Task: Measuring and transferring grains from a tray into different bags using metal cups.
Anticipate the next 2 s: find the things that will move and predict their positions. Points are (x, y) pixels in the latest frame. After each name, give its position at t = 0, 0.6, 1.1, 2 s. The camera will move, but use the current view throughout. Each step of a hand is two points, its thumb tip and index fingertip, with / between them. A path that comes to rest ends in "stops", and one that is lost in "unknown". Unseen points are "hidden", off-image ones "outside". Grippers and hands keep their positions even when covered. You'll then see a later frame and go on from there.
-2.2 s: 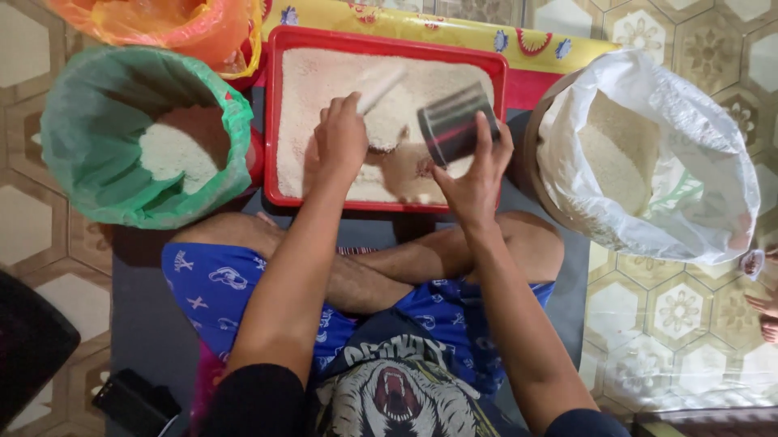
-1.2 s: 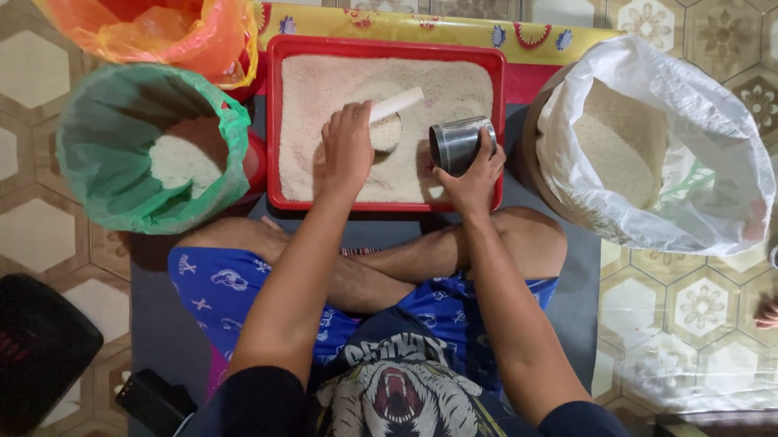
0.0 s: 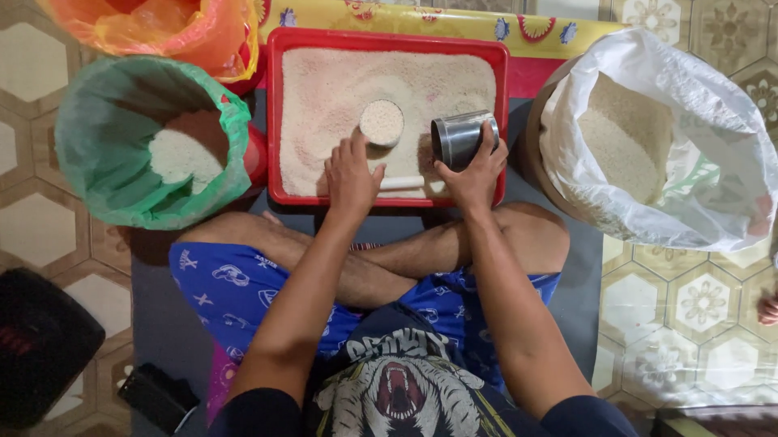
small shiny metal cup: (382, 125) (383, 124) (330, 109) (136, 134)
left hand: (382, 168)/(368, 141) (399, 145)/(366, 100) (360, 125)/(293, 82) (85, 144)/(106, 124)

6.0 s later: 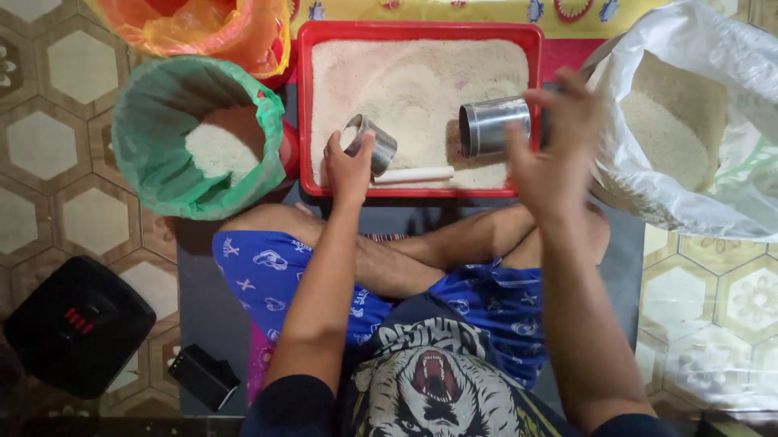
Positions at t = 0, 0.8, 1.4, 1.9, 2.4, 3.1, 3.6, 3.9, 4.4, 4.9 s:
large dark metal cup: (495, 126) (475, 85) (444, 104) (490, 104) (451, 115) (491, 103) (499, 76) (492, 77) (487, 70) (482, 70)
small shiny metal cup: (368, 144) (371, 145) (400, 138) (355, 148) (399, 116) (381, 124) (424, 114) stops
left hand: (371, 135)/(339, 132) (388, 173)/(351, 120) (400, 149)/(380, 128) (374, 165)/(324, 132) (428, 129)/(373, 108) (390, 147)/(402, 131) (440, 167)/(436, 127) (414, 168)/(427, 131) (420, 185)/(424, 134) (422, 184)/(424, 131)
right hand: (519, 130)/(533, 100) (446, 112)/(486, 67) (444, 129)/(467, 79) (465, 133)/(504, 87) (420, 134)/(466, 99) (498, 117)/(523, 104) (499, 109)/(543, 68) (477, 108)/(534, 61) (463, 112)/(514, 52) (459, 118)/(501, 52)

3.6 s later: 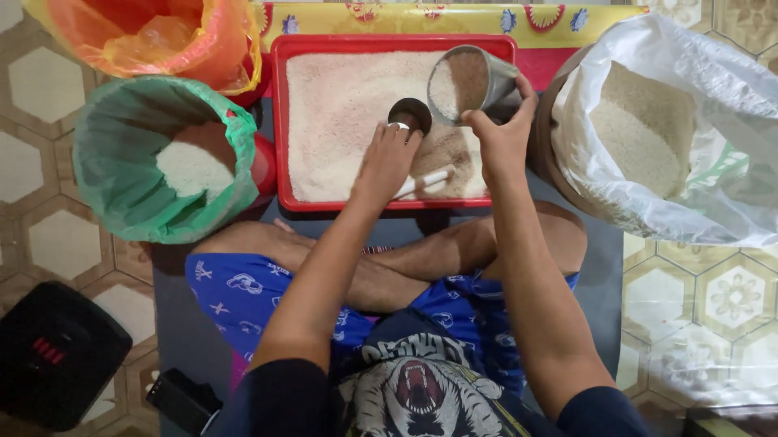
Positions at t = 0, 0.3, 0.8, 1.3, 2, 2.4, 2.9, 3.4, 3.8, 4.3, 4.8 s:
large dark metal cup: (472, 85) (464, 87) (458, 81) (453, 81) (446, 77) (439, 78) (463, 73) (469, 132) (462, 160) (437, 155) (451, 115)
white plastic tube: (421, 183) (421, 183) (421, 183) (421, 183) (421, 183) (421, 183) (417, 179) (379, 163) (342, 139) (325, 133) (325, 132)
left hand: (420, 175)/(413, 135) (393, 177)/(404, 140) (400, 193)/(402, 143) (402, 192)/(401, 140) (403, 191)/(401, 139) (406, 189)/(401, 138) (397, 183)/(398, 179) (360, 179)/(358, 162) (339, 167)/(335, 148) (349, 161)/(335, 151) (351, 158)/(342, 149)
right hand: (473, 118)/(515, 76) (451, 117)/(505, 70) (437, 122)/(483, 62) (433, 129)/(470, 64) (431, 129)/(458, 63) (429, 130)/(445, 70) (456, 114)/(462, 59) (459, 170)/(474, 115) (429, 184)/(472, 150) (427, 168)/(476, 152) (431, 153)/(477, 102)

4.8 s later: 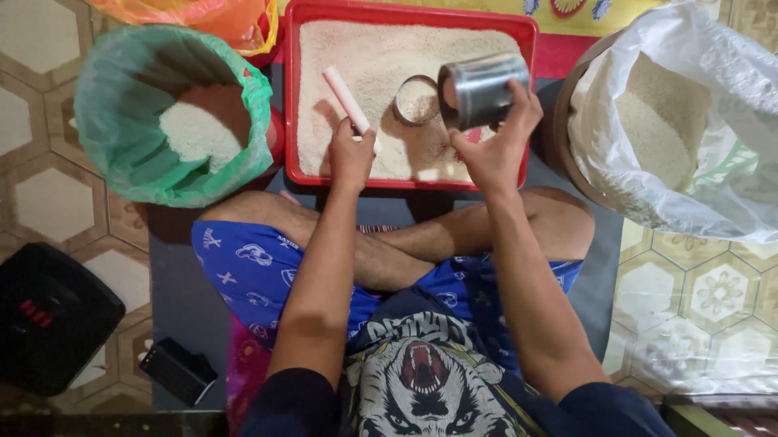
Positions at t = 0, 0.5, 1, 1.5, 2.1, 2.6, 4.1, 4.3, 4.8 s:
large dark metal cup: (483, 91) (493, 70) (508, 116) (504, 115) stops
small shiny metal cup: (417, 101) (417, 101) (417, 101) (417, 101) (417, 101) (417, 101) (173, 97) (170, 101) (179, 101)
white plastic tube: (346, 102) (390, 73) (442, 69) (435, 124) (438, 102) (425, 162) stops
left hand: (371, 132)/(361, 122) (383, 108)/(376, 73) (408, 85)/(418, 63) (399, 130)/(412, 115) (398, 114)/(412, 97) (421, 152)/(407, 111) (148, 103)/(102, 85) (129, 111)/(139, 87) (139, 107)/(126, 92)
right hand: (456, 131)/(513, 78) (471, 124)/(508, 71) (478, 151)/(526, 107) (471, 145)/(520, 100) stops

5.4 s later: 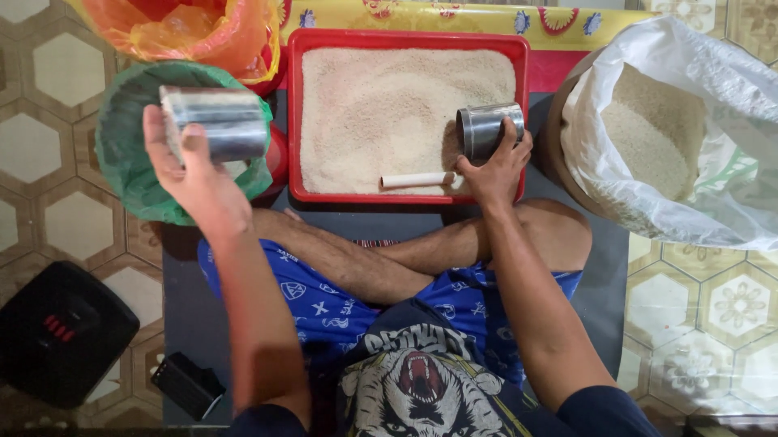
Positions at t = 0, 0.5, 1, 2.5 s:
large dark metal cup: (490, 131) (484, 128) (481, 111) (411, 116)
small shiny metal cup: (216, 125) (349, 139) (368, 146) (359, 146)
left hand: (197, 129)/(152, 106) (346, 128)/(313, 117) (372, 142)/(338, 134) (382, 158)/(329, 141)
right hand: (461, 161)/(506, 117) (453, 154)/(502, 111) (449, 138)/(497, 94) (399, 151)/(423, 96)

